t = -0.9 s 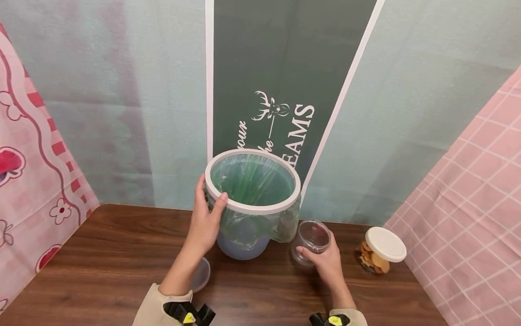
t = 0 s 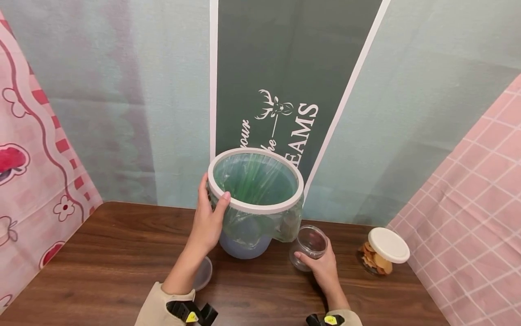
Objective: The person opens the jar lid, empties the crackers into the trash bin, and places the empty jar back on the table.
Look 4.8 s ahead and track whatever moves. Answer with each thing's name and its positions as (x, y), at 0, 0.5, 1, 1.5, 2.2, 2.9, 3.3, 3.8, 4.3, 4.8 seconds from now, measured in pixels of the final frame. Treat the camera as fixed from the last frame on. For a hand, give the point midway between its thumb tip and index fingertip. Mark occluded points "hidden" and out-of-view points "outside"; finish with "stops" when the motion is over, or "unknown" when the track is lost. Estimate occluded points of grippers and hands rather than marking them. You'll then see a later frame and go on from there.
right hand: (312, 245) (313, 245) (332, 246) (358, 255) (405, 265) (407, 260) (401, 258) (397, 253) stops

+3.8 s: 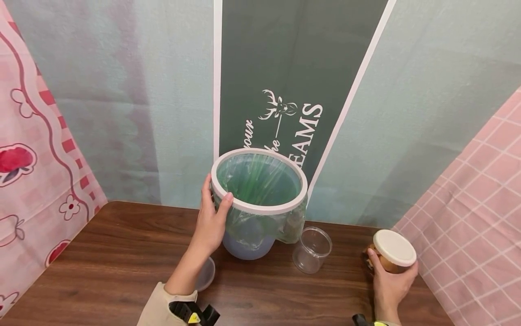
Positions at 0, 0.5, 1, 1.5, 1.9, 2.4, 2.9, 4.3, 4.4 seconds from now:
clear jar of crackers: (386, 262) (385, 260) (383, 260) (370, 264) (357, 268) (340, 273) (328, 281) (294, 292) (291, 293)
white round jar lid: (395, 247) (395, 247) (392, 248) (379, 251) (366, 256) (349, 261) (335, 268) (301, 277) (298, 278)
right hand: (403, 256) (402, 254) (400, 256) (387, 259) (373, 265) (354, 270) (340, 278) (306, 288) (303, 288)

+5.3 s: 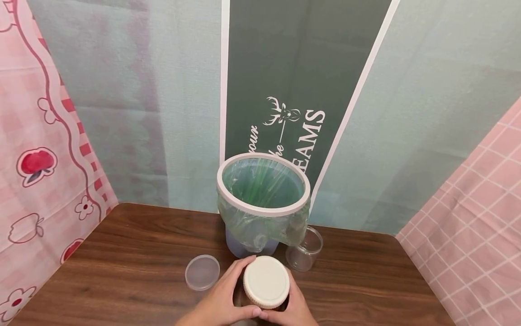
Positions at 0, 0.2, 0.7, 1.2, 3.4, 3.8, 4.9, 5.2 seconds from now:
left hand: (263, 285) (262, 284) (268, 286) (276, 293) (284, 294) (283, 292) (282, 283) (282, 284)

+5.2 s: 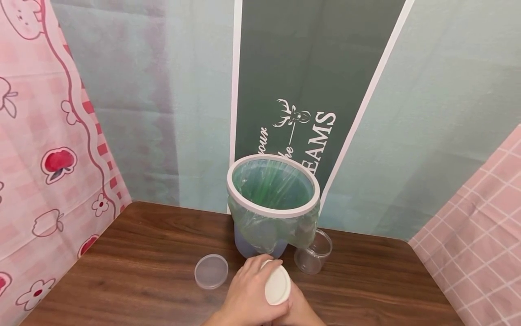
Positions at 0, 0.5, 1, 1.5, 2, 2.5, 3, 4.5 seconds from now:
clear jar of crackers: hidden (265, 306) (269, 299) (265, 294) (266, 295) (265, 295) (265, 295) hidden
white round jar lid: (271, 283) (269, 277) (263, 270) (254, 262) (254, 264) (252, 265) (253, 265) (248, 268)
left hand: (290, 286) (289, 278) (282, 270) (272, 262) (270, 264) (269, 265) (269, 264) (263, 260)

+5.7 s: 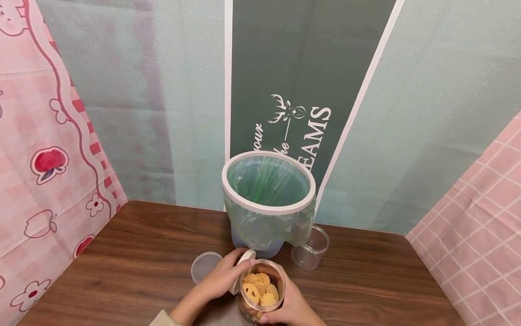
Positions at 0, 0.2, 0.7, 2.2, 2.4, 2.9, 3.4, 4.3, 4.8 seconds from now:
white round jar lid: (243, 269) (241, 269) (239, 268) (232, 265) stops
translucent round plastic lid: (208, 269) (208, 269) (204, 268) (187, 265) (185, 264) (181, 265) stops
left hand: (258, 258) (256, 257) (250, 251) (235, 248) (234, 248) (231, 249) (230, 250) (233, 252) (240, 267)

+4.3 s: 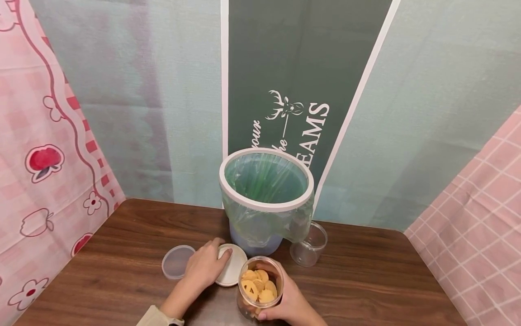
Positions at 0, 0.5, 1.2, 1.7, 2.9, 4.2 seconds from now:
left hand: (231, 250) (238, 264) (235, 270) (235, 271) (236, 263) (237, 263)

